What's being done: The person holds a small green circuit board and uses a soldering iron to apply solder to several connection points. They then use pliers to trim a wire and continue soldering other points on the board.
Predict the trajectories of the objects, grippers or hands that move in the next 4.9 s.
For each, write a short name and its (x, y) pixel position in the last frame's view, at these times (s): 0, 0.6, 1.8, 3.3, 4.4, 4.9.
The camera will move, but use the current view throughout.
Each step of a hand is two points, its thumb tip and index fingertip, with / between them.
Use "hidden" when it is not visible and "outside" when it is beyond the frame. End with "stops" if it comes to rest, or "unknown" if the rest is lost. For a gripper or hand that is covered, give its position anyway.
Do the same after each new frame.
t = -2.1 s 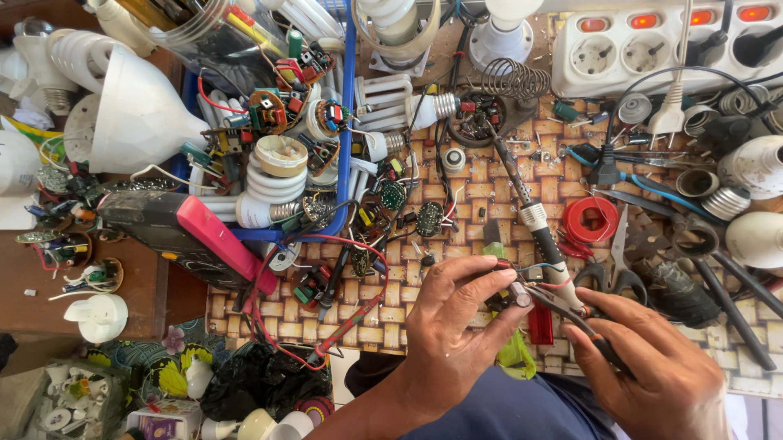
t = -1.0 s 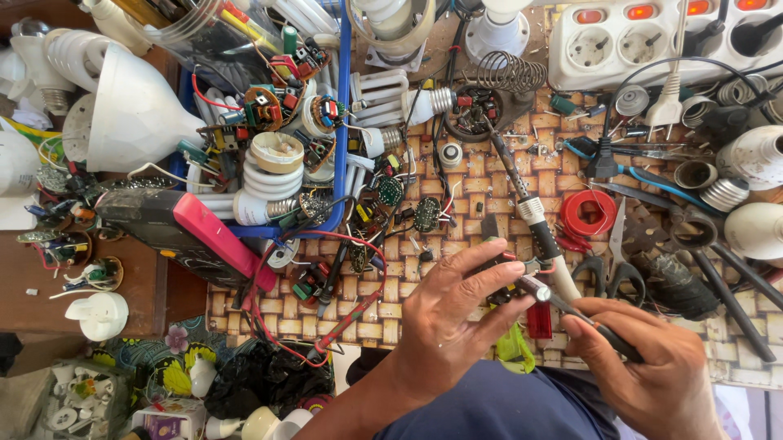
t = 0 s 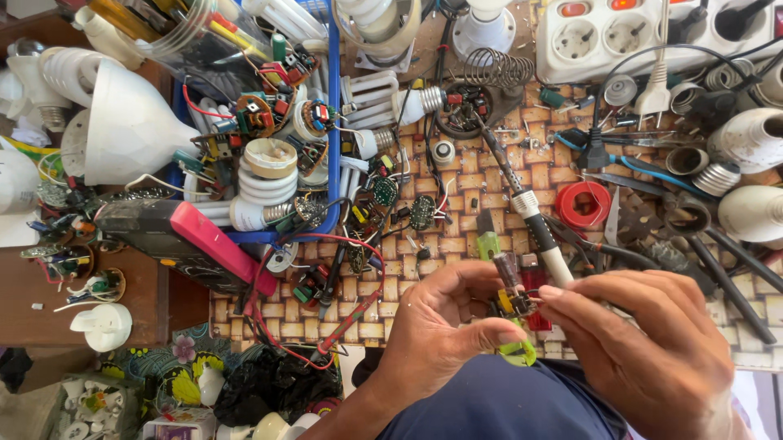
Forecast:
small green circuit board: (515, 303) (512, 317) (499, 302) (484, 303) (487, 296) (502, 312)
soldering iron: (526, 205) (526, 205) (526, 205) (524, 208) (535, 262) (538, 261)
left hand: (516, 334)/(506, 281) (501, 292)/(503, 303) (513, 333)/(517, 273) (464, 283)/(492, 265) (458, 292)/(475, 256) (472, 293)/(470, 286)
right hand: (549, 307)/(555, 295) (545, 311)/(544, 311) (547, 312)/(543, 306) (549, 257)/(553, 240) (513, 297)/(518, 277) (520, 300)/(516, 278)

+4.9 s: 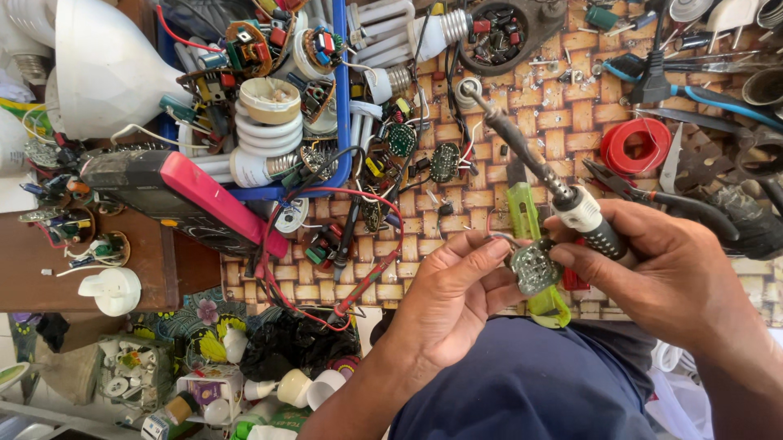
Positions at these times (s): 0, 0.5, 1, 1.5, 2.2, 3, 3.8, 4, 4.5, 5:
small green circuit board: (535, 268) (552, 272) (505, 241) (455, 228) (448, 226) (440, 227) (439, 224) (437, 225) stops
soldering iron: (577, 210) (593, 207) (608, 216) (610, 281) (605, 282) (596, 277) (599, 275) (597, 275) (591, 269) (588, 269)
left hand: (500, 248)/(497, 240) (515, 274)/(509, 260) (470, 252)/(456, 249) (425, 244)/(399, 243) (416, 239)/(402, 235) (420, 238)/(400, 231) (418, 241)/(396, 237) (416, 241)/(392, 239) (411, 238)/(396, 224) (402, 236)/(401, 214)
right hand: (557, 254)/(551, 229) (565, 243)/(566, 223) (610, 246)/(605, 210) (610, 302)/(610, 252) (607, 301)/(604, 258) (604, 304)/(604, 248) (605, 301)/(605, 245) (605, 306)/(605, 247) (598, 293)/(598, 239) (592, 293)/(592, 241)

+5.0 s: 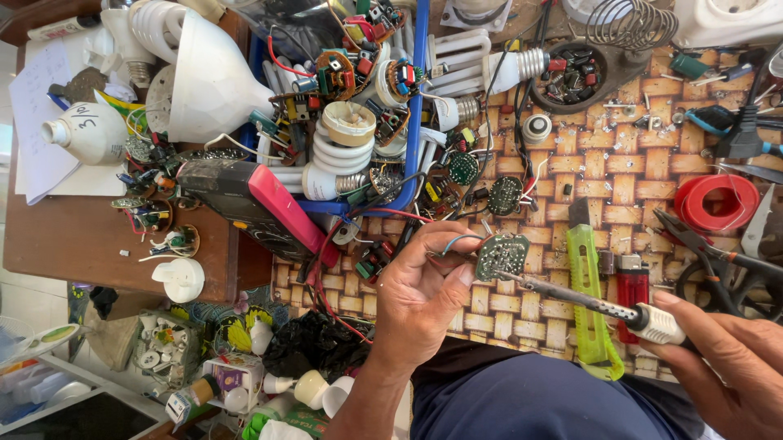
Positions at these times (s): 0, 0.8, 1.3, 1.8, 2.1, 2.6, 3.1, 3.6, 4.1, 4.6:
soldering iron: (657, 324) (653, 328) (643, 331) (640, 329) (639, 329) (638, 328) (637, 331) (637, 331) (642, 333) (647, 335)
left hand: (469, 267)/(471, 246) (466, 261)/(461, 259) (474, 264)/(458, 256) (477, 263)/(458, 253) (475, 258)/(468, 239) (478, 258)/(463, 258) (476, 256)/(462, 258) (475, 255)/(465, 252) stops
right hand: (659, 349)/(664, 294) (657, 355)/(662, 297) (648, 357)/(651, 299) (643, 357)/(647, 299) (644, 355)/(649, 299) (641, 354)/(644, 298) (634, 357)/(640, 302) (634, 357)/(641, 301) (637, 360)/(647, 302) (648, 362)/(657, 305)

